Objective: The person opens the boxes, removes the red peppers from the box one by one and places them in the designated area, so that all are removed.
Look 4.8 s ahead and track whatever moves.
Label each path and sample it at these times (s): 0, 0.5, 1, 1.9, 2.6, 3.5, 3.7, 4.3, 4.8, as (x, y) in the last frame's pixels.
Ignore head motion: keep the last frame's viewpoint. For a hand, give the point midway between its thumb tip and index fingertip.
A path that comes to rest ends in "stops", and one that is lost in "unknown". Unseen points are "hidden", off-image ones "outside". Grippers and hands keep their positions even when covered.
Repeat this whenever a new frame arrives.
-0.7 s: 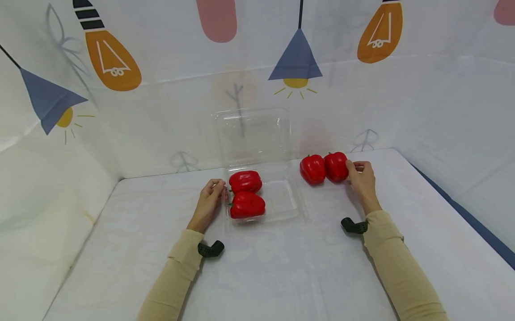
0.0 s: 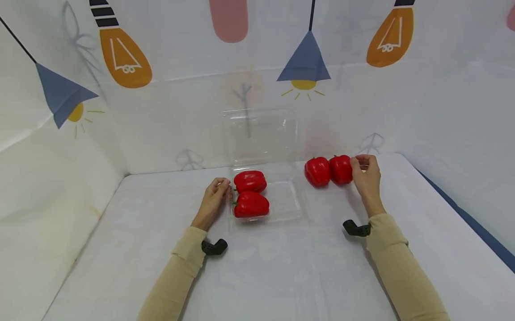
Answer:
right hand: (360, 157) (352, 156) (343, 157) (318, 165) (299, 175) (277, 191) (273, 193) (254, 203) (245, 205)

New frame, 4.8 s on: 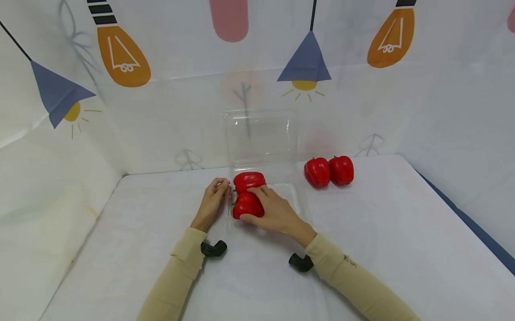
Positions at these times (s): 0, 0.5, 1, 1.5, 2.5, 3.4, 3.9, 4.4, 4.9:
red bell pepper: (250, 206) (251, 206) (253, 205) (253, 203) (254, 201) (257, 198) (264, 194) (271, 190) (278, 188)
right hand: (245, 207) (245, 207) (249, 203) (252, 199) (256, 193) (260, 189) (267, 187) (275, 184) (283, 181)

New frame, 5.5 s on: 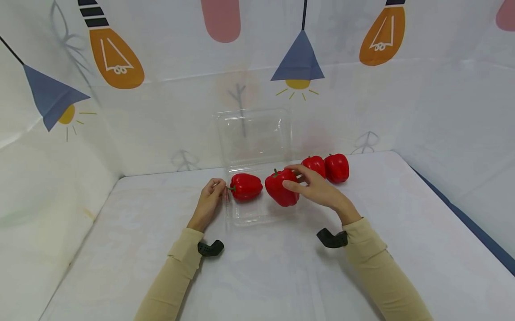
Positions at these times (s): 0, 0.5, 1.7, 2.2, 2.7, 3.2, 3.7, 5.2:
red bell pepper: (282, 187) (291, 189) (307, 185) (313, 186) (318, 186) (323, 189) (325, 193) (324, 194)
right hand: (286, 179) (293, 181) (311, 175) (317, 175) (323, 177) (327, 181) (328, 184) (325, 186)

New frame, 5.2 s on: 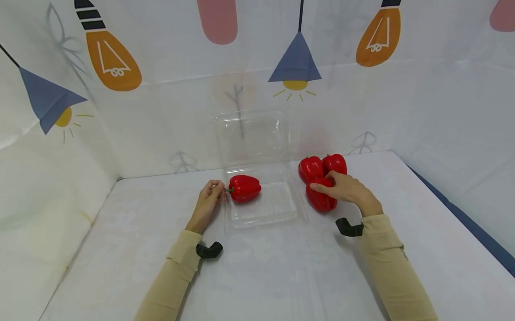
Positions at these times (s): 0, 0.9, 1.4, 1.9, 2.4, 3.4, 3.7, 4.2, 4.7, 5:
right hand: (323, 186) (324, 186) (328, 180) (320, 175) (304, 177) (276, 189) (267, 190) (260, 193) (250, 195) (243, 193)

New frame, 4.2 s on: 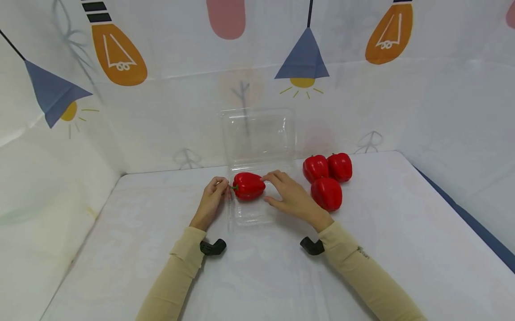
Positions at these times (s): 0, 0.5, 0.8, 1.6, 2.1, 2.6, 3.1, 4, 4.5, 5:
red bell pepper: (249, 185) (249, 185) (249, 185) (248, 186) (249, 186) (251, 185) (257, 184) (272, 180) (281, 178) (294, 174)
right hand: (264, 192) (254, 193) (247, 191) (240, 187) (240, 189) (244, 186) (251, 185) (268, 179) (278, 176) (291, 169)

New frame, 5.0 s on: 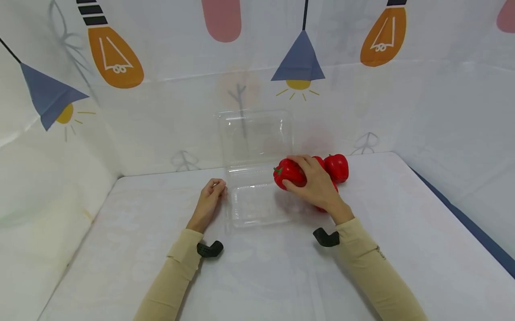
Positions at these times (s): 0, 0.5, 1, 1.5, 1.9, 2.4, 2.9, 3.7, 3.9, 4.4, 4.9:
red bell pepper: (291, 175) (304, 172) (315, 169) (328, 169) (333, 169) (341, 171) (348, 174) (355, 182) (356, 184) (356, 190) (354, 192)
right hand: (288, 171) (303, 167) (315, 163) (330, 161) (336, 162) (345, 163) (354, 164) (359, 171) (359, 174) (360, 179) (358, 181)

